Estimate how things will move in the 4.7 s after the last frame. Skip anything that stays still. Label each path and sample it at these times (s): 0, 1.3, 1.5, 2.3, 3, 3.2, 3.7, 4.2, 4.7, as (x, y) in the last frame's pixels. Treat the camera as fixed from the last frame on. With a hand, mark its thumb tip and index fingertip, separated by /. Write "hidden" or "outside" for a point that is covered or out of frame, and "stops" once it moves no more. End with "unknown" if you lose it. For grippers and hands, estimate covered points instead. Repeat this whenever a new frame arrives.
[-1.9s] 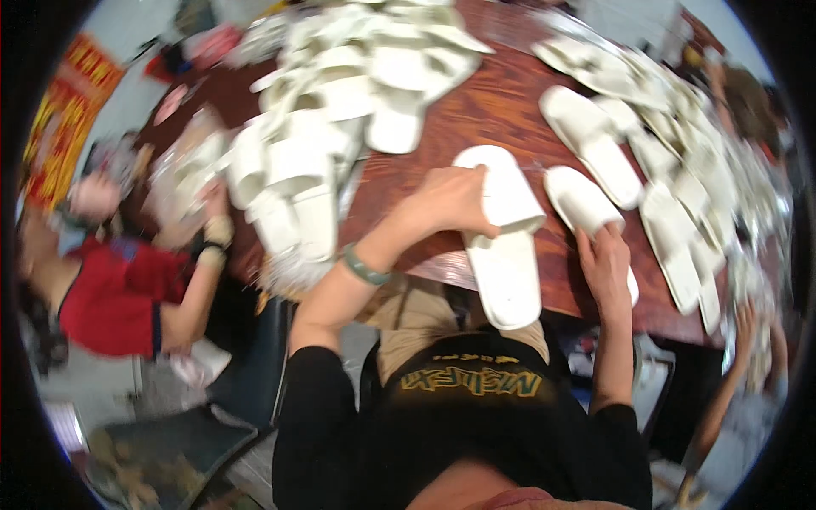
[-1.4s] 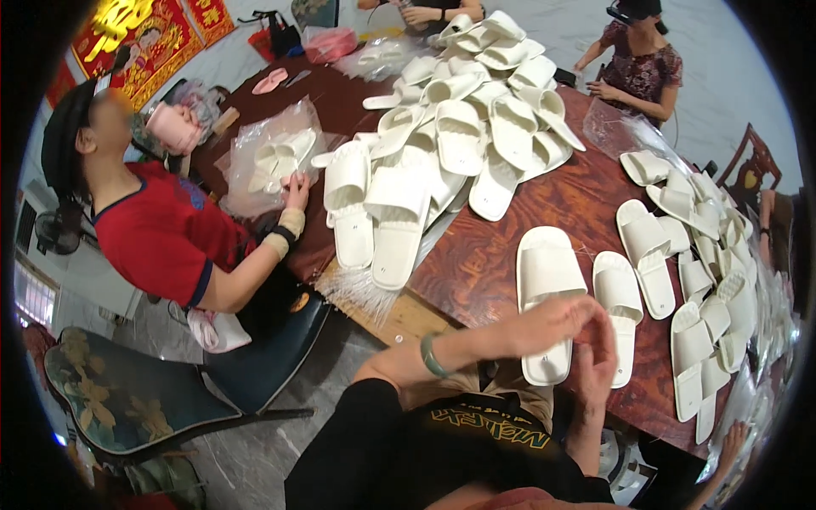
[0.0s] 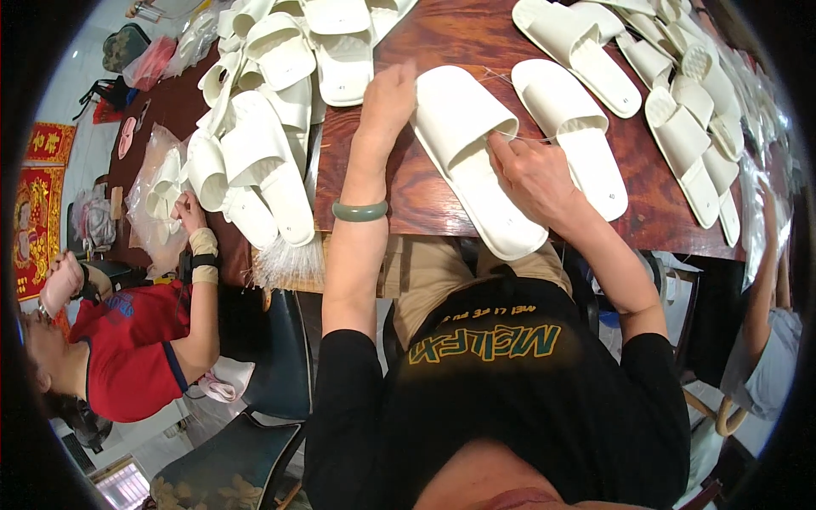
white slide slipper: (571, 135) (575, 133) (574, 133) (567, 138) (555, 138) stops
thin clear plastic tie: (516, 138) hidden hidden (496, 36) (492, 31) (494, 35) (484, 40) (481, 45) (492, 48)
left hand: (414, 59)/(412, 79) (529, 61)/(520, 70) (537, 71)/(527, 80) (505, 43)/(504, 44) (460, 41)/(467, 33) (464, 38)/(464, 33) (472, 39)/(479, 44) (472, 45)/(479, 52) (484, 51)/(489, 56)
right hand: (501, 157)/(505, 151) (579, 215)/(575, 195) (578, 210)/(574, 194) (574, 103)/(577, 94) (502, 38)/(488, 37) (504, 43)/(495, 41) (500, 50)/(495, 46) (495, 54)/(491, 50) (501, 55)/(499, 51)

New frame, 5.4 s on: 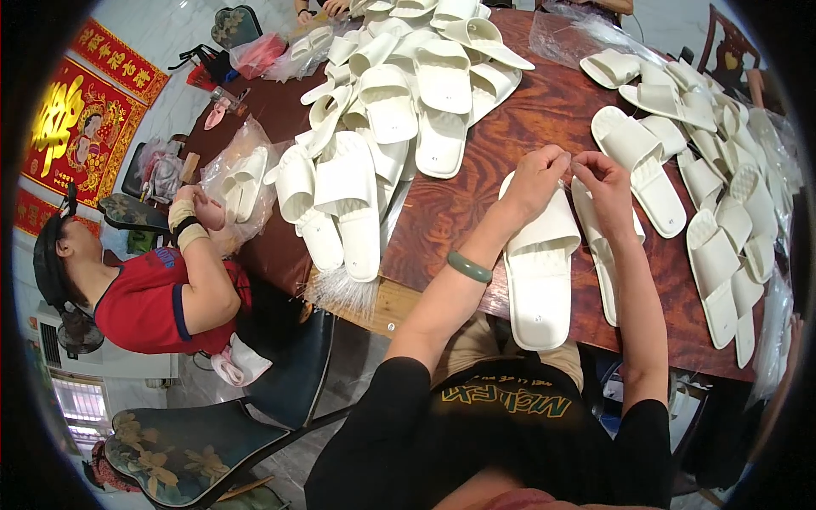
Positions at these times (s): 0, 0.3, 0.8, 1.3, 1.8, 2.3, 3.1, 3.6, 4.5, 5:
left hand: (567, 155)/(570, 167) (567, 156)/(569, 167) (566, 157)/(568, 168) (566, 158)/(568, 168) (569, 161)/(570, 168) (562, 156)/(563, 167) (561, 160)/(567, 170) (560, 161)/(564, 171) (459, 136)/(469, 133) (593, 259)/(551, 250)
right hand: (575, 166)/(574, 164) (576, 166)/(574, 164) (576, 166)/(574, 165) (575, 165)/(575, 164) (579, 167)/(576, 168) (573, 166)/(571, 165) (577, 165)/(575, 165) (575, 166)/(573, 165) (620, 145)/(607, 148) (633, 150)/(622, 147)

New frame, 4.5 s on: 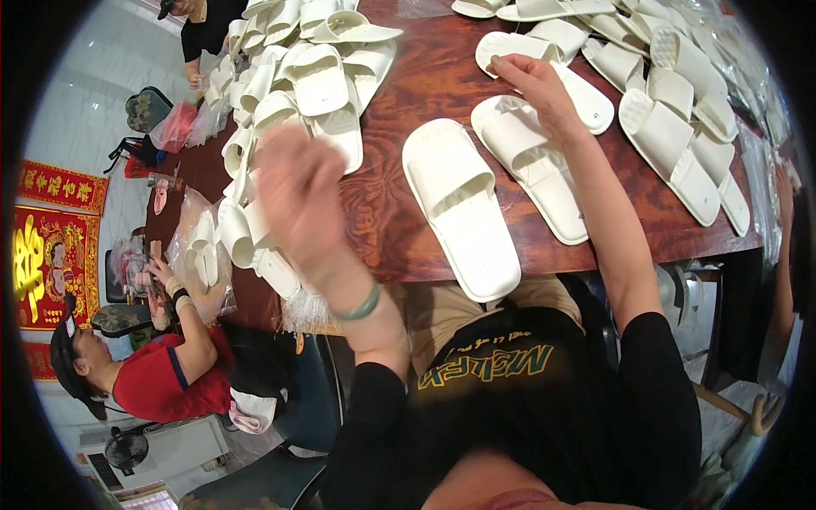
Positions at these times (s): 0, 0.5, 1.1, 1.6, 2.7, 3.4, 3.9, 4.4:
white slide slipper: (460, 208) (458, 204) (333, 175) (241, 150) (248, 181) stops
white slide slipper: (533, 167) (533, 167) (416, 174) (290, 129) (295, 153) stops
white slide slipper: hidden hidden hidden hidden (659, 181) (625, 130) (565, 226) (454, 198)
white slide slipper: hidden hidden hidden hidden hidden hidden (584, 160) (480, 131)
left hand: (289, 144)/(300, 136) (517, 186)/(473, 195) (359, 190)/(360, 192) (266, 126)/(269, 136) (393, 134)/(385, 142) (381, 136)/(378, 145) (383, 136)/(378, 144) (350, 126)/(360, 145)
right hand: (496, 62)/(488, 71) (520, 60)/(509, 63) (517, 75)/(506, 79) (496, 124)/(488, 125) (668, 170)/(658, 148) (634, 109)/(627, 102) (590, 212)/(581, 190) (476, 161)/(459, 127)

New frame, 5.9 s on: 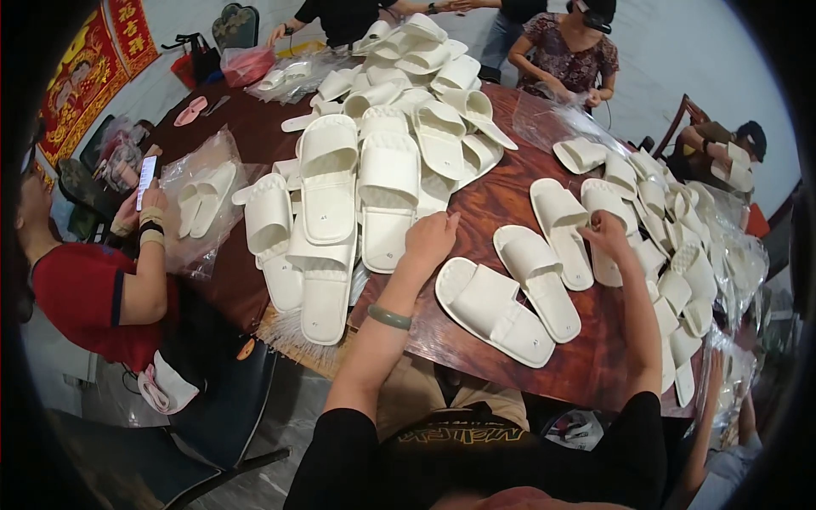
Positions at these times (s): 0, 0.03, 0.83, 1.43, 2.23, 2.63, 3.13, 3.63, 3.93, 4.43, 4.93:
white slide slipper: (493, 311) (493, 311) (493, 311) (469, 312) (488, 318) stops
white slide slipper: (537, 280) (537, 280) (536, 280) (525, 304) (537, 302) stops
white slide slipper: (606, 227) (602, 227) (590, 211) stops
left hand: (458, 216)/(445, 227) (456, 216)/(443, 228) (447, 225)/(438, 229) (470, 254)/(462, 247) (551, 348)/(564, 321) (534, 361)/(553, 339) (485, 211)/(464, 221) (488, 228)/(470, 236) (487, 222)/(475, 240) (495, 246)/(488, 243) (486, 215)/(487, 219)
right hand: (589, 227)/(596, 223) (584, 222)/(592, 222) (527, 288)/(523, 254) (523, 288)/(532, 267) (522, 375)/(506, 358) (557, 403)/(543, 400) (535, 370)/(536, 358) (527, 359)/(522, 344) (505, 319)/(511, 310) (501, 312)/(507, 316) (561, 372)/(561, 347)

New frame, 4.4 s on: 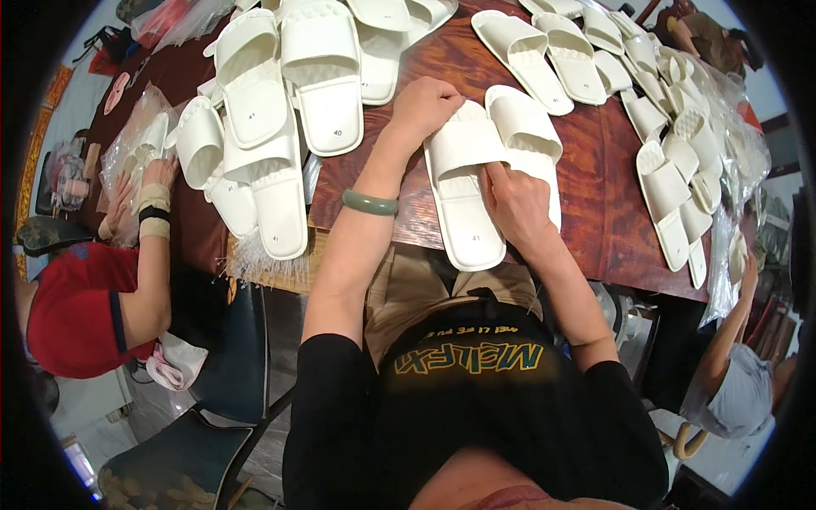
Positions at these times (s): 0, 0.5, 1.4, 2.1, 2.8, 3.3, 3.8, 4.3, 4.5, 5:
white slide slipper: (527, 150) (527, 150) (535, 172) (537, 166) (533, 174) stops
thin clear plastic tie: hidden hidden (501, 103) (514, 81) (499, 66) (500, 69) (499, 69) (497, 73) stops
left hand: (464, 100)/(455, 99) (445, 66)/(448, 71) (501, 86)/(503, 95) (515, 83)/(518, 91) (480, 56)/(490, 60) (484, 62)/(491, 63) (482, 59)/(483, 64) (487, 65)/(490, 72) (489, 67)/(492, 75) (491, 72)/(494, 76)
right hand: (485, 173)/(494, 177) (570, 240)/(566, 210) (531, 183)/(525, 166) (541, 184)/(543, 160) (509, 77)/(502, 76) (510, 77)/(502, 79) (511, 80)/(504, 80) (507, 84)/(500, 83) stops

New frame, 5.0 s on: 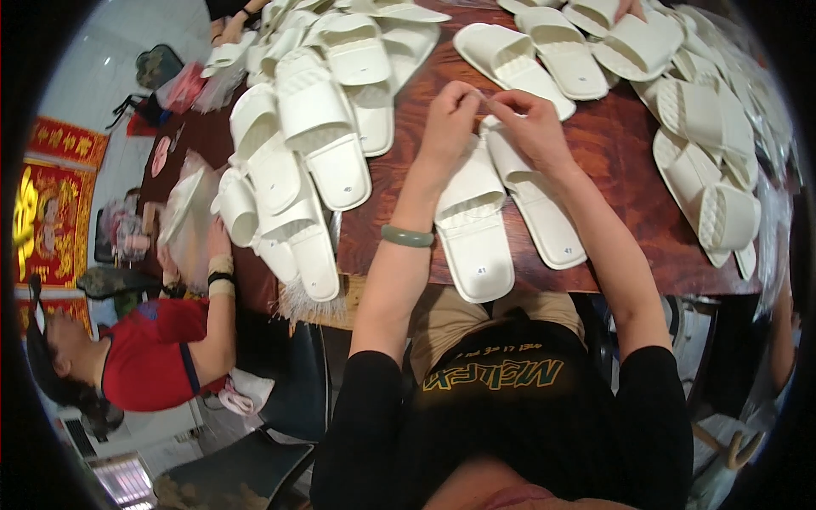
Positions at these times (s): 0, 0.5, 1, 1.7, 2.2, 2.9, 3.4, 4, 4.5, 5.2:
white slide slipper: (473, 223) (473, 223) (473, 223) (473, 223) (473, 223) (473, 223) (473, 223) (473, 223) (469, 210) (437, 173)
white slide slipper: (533, 195) (533, 195) (533, 195) (533, 195) (533, 195) (533, 195) (533, 195) (533, 195) (533, 195) (502, 207)
left hand: (476, 95)/(481, 98) (484, 92)/(483, 95) (483, 93)/(486, 97) (480, 98)/(483, 97) (481, 96)/(485, 97) (482, 98)/(486, 96) (483, 98)/(487, 99) (335, 108)/(345, 93) (514, 214)/(473, 215) (473, 177)/(462, 184)
right hand: (493, 105)/(492, 105) (499, 102)/(496, 103) (501, 103)/(498, 105) (494, 103)/(492, 105) (493, 104)/(490, 106) (492, 104)/(491, 107) (493, 105)/(492, 107) (518, 84)/(506, 84) (528, 88)/(514, 89) (559, 75)/(541, 75)

